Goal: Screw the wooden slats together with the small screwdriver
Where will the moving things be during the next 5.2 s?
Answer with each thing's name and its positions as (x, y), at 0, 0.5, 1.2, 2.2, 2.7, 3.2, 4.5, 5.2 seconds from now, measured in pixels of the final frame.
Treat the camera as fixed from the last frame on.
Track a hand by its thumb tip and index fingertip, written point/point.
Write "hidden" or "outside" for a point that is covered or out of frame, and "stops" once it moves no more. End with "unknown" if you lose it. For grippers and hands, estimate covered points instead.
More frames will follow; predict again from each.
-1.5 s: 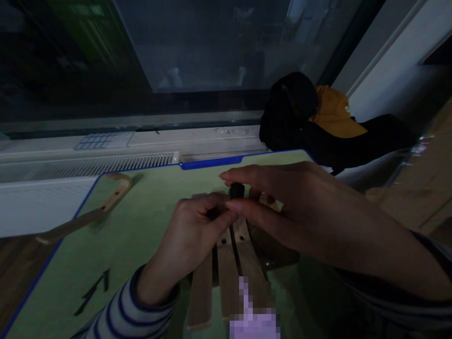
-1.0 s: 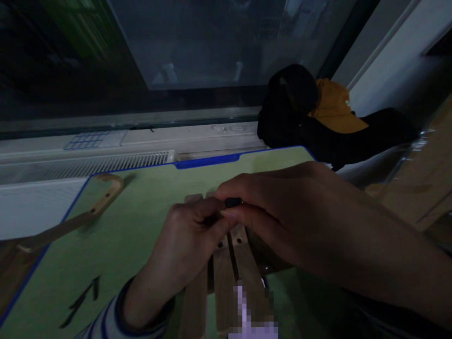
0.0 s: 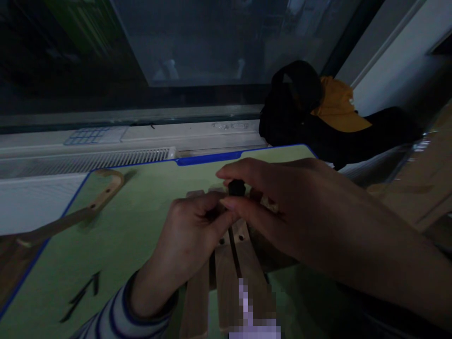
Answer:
small black screwdriver: (237, 189) (240, 193) (244, 195) (245, 199) (242, 200) (241, 192) (241, 197) (250, 192)
left hand: (235, 208)/(235, 219) (236, 209)/(240, 222) (231, 211)/(232, 225) (237, 211)/(242, 216) (237, 211)/(249, 216) (238, 211)/(237, 218) (238, 208)/(241, 216) (243, 210)/(253, 218)
right hand: (239, 201)/(226, 181) (243, 204)/(240, 201) (238, 202)/(217, 189) (237, 210)/(230, 195) (243, 209)/(243, 217) (237, 202)/(234, 196) (238, 206)/(225, 195) (252, 199)/(251, 198)

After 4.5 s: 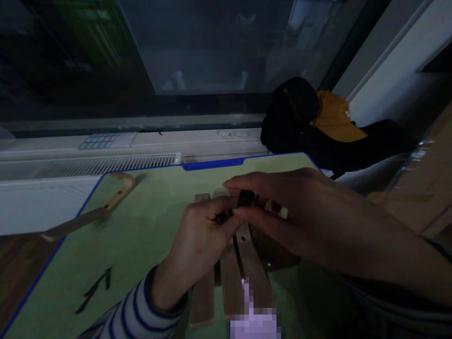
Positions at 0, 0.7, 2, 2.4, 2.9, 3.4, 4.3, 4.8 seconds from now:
left hand: (241, 210)/(244, 218) (246, 212)/(255, 220) (243, 214)/(241, 220) (242, 211)/(239, 218) (241, 216)/(244, 227) (241, 212)/(241, 217) (239, 211)/(235, 221) (238, 214)/(241, 220)
right hand: (242, 207)/(230, 197) (254, 201)/(254, 200) (249, 204)/(247, 202) (254, 204)/(232, 192) (254, 212)/(250, 213) (248, 207)/(230, 195) (244, 204)/(241, 201) (249, 208)/(242, 213)

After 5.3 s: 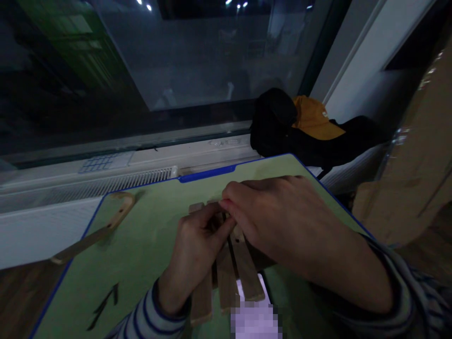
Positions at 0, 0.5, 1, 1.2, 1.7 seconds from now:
small black screwdriver: (227, 204) (227, 203) (223, 204) (227, 208) (234, 210)
left hand: (230, 216)/(228, 222) (228, 220)/(226, 227) (222, 220)/(232, 225) (225, 222)/(232, 228) (217, 203)/(222, 187)
right hand: (235, 204)/(236, 208) (231, 210)/(220, 210) (226, 212)/(227, 207) (227, 216)/(228, 208) (235, 218)/(226, 209)

